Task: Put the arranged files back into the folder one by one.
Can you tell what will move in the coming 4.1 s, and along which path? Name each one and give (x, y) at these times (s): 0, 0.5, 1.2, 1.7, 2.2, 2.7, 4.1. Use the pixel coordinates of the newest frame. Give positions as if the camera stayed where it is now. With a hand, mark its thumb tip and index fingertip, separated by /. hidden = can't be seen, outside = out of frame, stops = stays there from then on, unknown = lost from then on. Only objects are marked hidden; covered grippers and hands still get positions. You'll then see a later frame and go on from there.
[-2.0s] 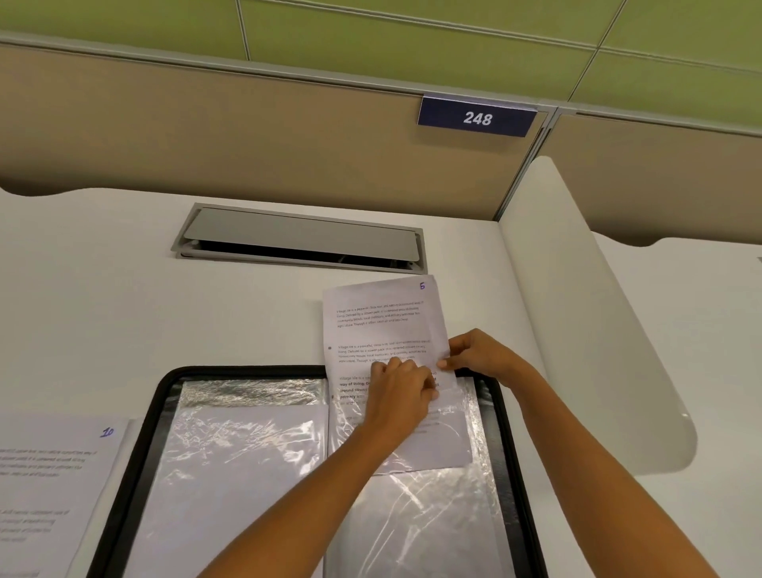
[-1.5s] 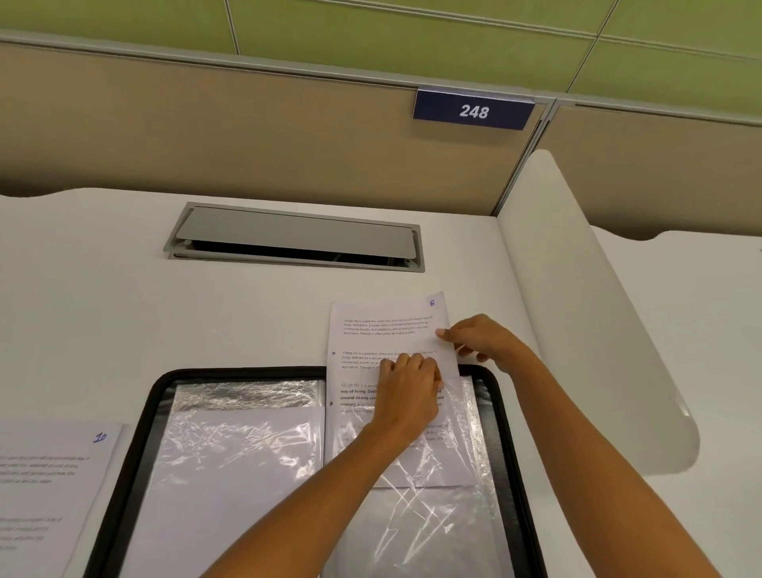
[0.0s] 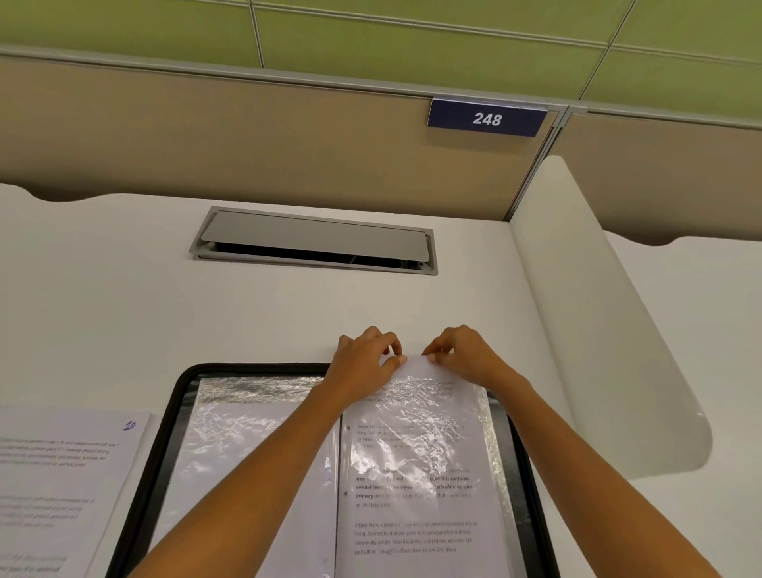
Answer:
printed sheet numbered 5: (417, 465) (419, 497) (424, 506) (430, 513) (331, 538) (242, 534) (257, 494)
clear plastic sleeve: (423, 489) (424, 494) (429, 505) (431, 509) (328, 547) (234, 536) (257, 489)
left hand: (404, 356)/(398, 354) (410, 395)/(400, 391) (410, 386)/(413, 385) (356, 353)/(365, 352) (262, 356)/(281, 389) (186, 374)/(209, 400) outside
right hand: (435, 357)/(426, 354) (430, 378)/(424, 380) (448, 383)/(446, 373) (465, 431)/(472, 427) (302, 400)/(313, 402) (190, 423)/(193, 420) (40, 388)/(32, 380)

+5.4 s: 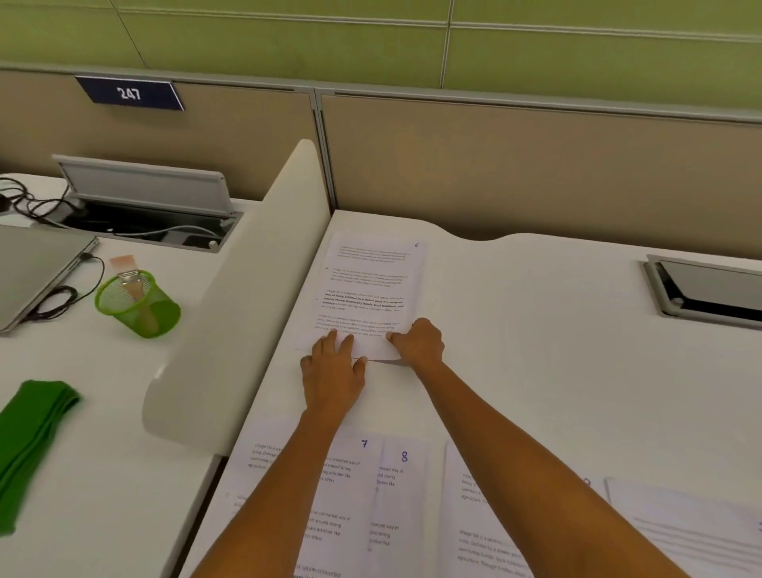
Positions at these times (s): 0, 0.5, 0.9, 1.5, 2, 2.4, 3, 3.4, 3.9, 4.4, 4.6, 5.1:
printed sheet numbered 6: (366, 298) (405, 304) (496, 328) outside outside outside outside outside outside outside outside outside
left hand: (361, 355)/(346, 331) (378, 352)/(362, 334) (457, 353)/(439, 347) outside outside outside outside outside outside outside outside outside
right hand: (391, 333)/(406, 336) (444, 362)/(443, 363) (557, 403)/(552, 395) outside outside outside outside outside outside outside outside outside

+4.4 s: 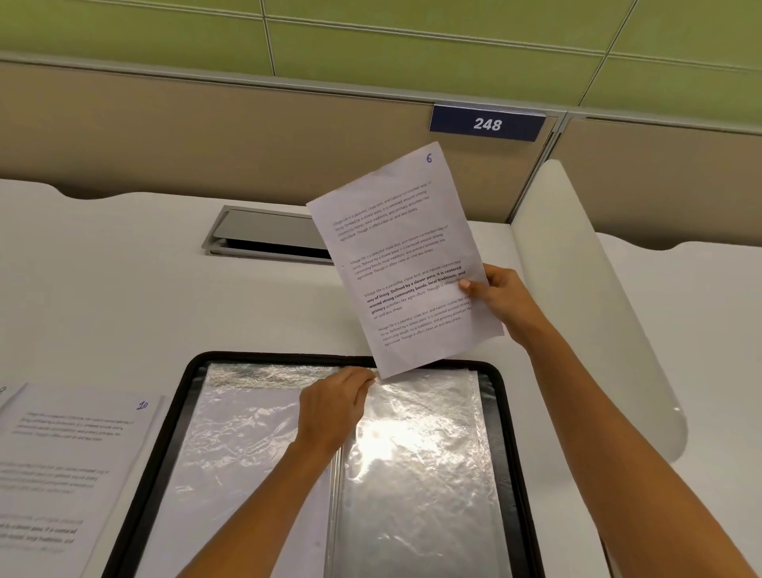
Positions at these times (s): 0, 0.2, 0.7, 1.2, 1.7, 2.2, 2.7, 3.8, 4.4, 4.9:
printed sheet numbered 6: (407, 262) (398, 275) (375, 292) (389, 315) (393, 322) (393, 326) (397, 333) (398, 334) (410, 334) (404, 347)
left hand: (369, 380)/(372, 376) (371, 384)/(371, 379) (378, 380)/(375, 374) (444, 374)/(444, 371) (450, 374)/(456, 370) (461, 378)/(462, 373) (457, 365)/(460, 364) (454, 366)/(454, 351) (381, 311)/(369, 297) (361, 330)/(357, 324)
right hand: (460, 282)/(453, 276) (450, 291)/(444, 284) (430, 310)/(416, 304) (440, 332)/(433, 324) (441, 337)/(436, 337) (458, 363)/(462, 361) (470, 371)/(464, 367) (452, 343)/(455, 346) (463, 360)/(458, 356) (449, 334)/(454, 342)

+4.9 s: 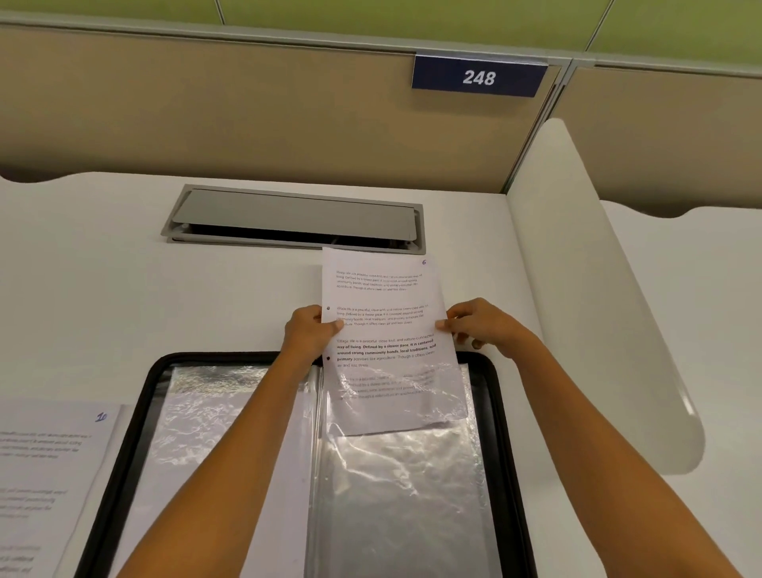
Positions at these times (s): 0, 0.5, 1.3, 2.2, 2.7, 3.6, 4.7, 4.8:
printed sheet numbered 6: (388, 340) (380, 325) (391, 357) (392, 384) (397, 436) (395, 472) (399, 510) (400, 513)
clear plastic sleeve: (401, 474) (403, 479) (406, 478) (398, 473) (398, 473) (398, 473) (402, 499) (403, 502)
left hand: (339, 323)/(336, 315) (417, 371)/(407, 344) (447, 365)/(439, 358) (340, 306)/(308, 277) (349, 352)/(340, 330) (385, 360)/(372, 365) (392, 384)/(399, 387) (395, 384)/(400, 388)
right hand: (437, 325)/(442, 332) (431, 317)/(429, 303) (430, 321)/(430, 314) (440, 344)/(434, 337) (433, 333)/(424, 327) (424, 358)/(414, 359) (434, 378)/(429, 380) (435, 380)/(430, 381)

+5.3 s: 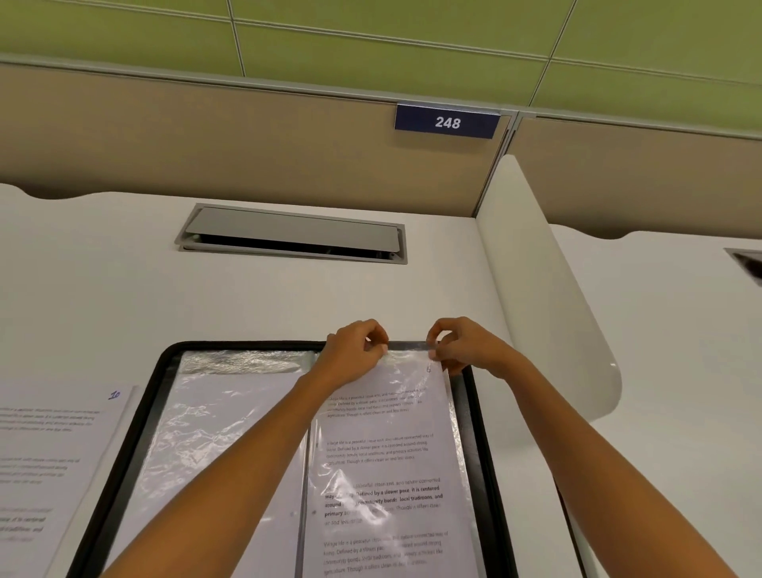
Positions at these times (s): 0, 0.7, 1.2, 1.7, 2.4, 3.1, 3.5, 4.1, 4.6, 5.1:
printed sheet numbered 6: (383, 471) (281, 479) (214, 497) (219, 509) (234, 495) stops
clear plastic sleeve: (387, 467) (292, 473) (236, 484) (245, 497) (249, 445) stops
left hand: (384, 345)/(385, 343) (230, 320)/(261, 351) (178, 377)/(184, 371) (182, 360)/(181, 367) (50, 367)/(53, 353) outside outside outside outside outside
right hand: (430, 355)/(430, 346) (257, 321)/(254, 305) (218, 346)/(210, 331) (232, 393)/(226, 376) (133, 373)/(145, 358) outside outside outside outside outside

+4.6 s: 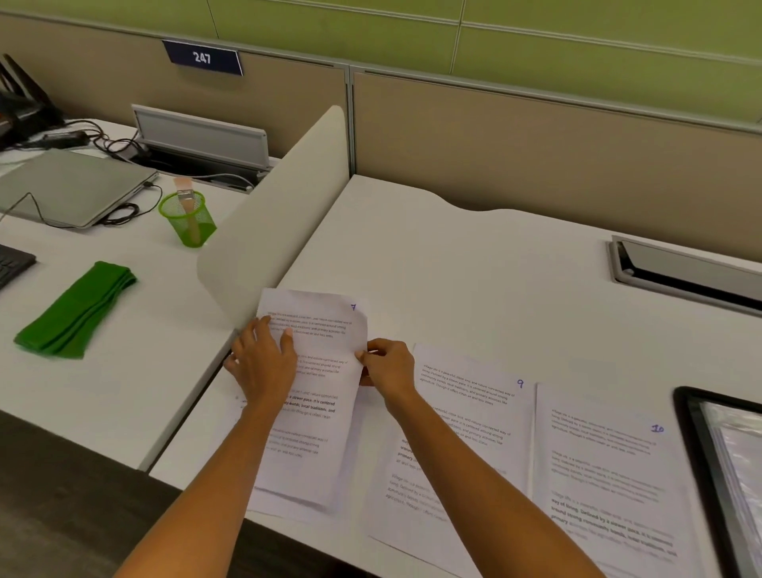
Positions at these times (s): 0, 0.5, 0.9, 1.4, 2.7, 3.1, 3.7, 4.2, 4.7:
printed sheet numbered 7: (304, 399) (420, 370) (601, 388) outside outside outside outside outside outside
left hand: (285, 332)/(265, 321) (382, 320)/(379, 337) (566, 333)/(567, 337) outside outside outside outside outside outside
right hand: (364, 354)/(360, 351) (498, 349)/(492, 346) (697, 394)/(684, 385) outside outside outside outside outside outside

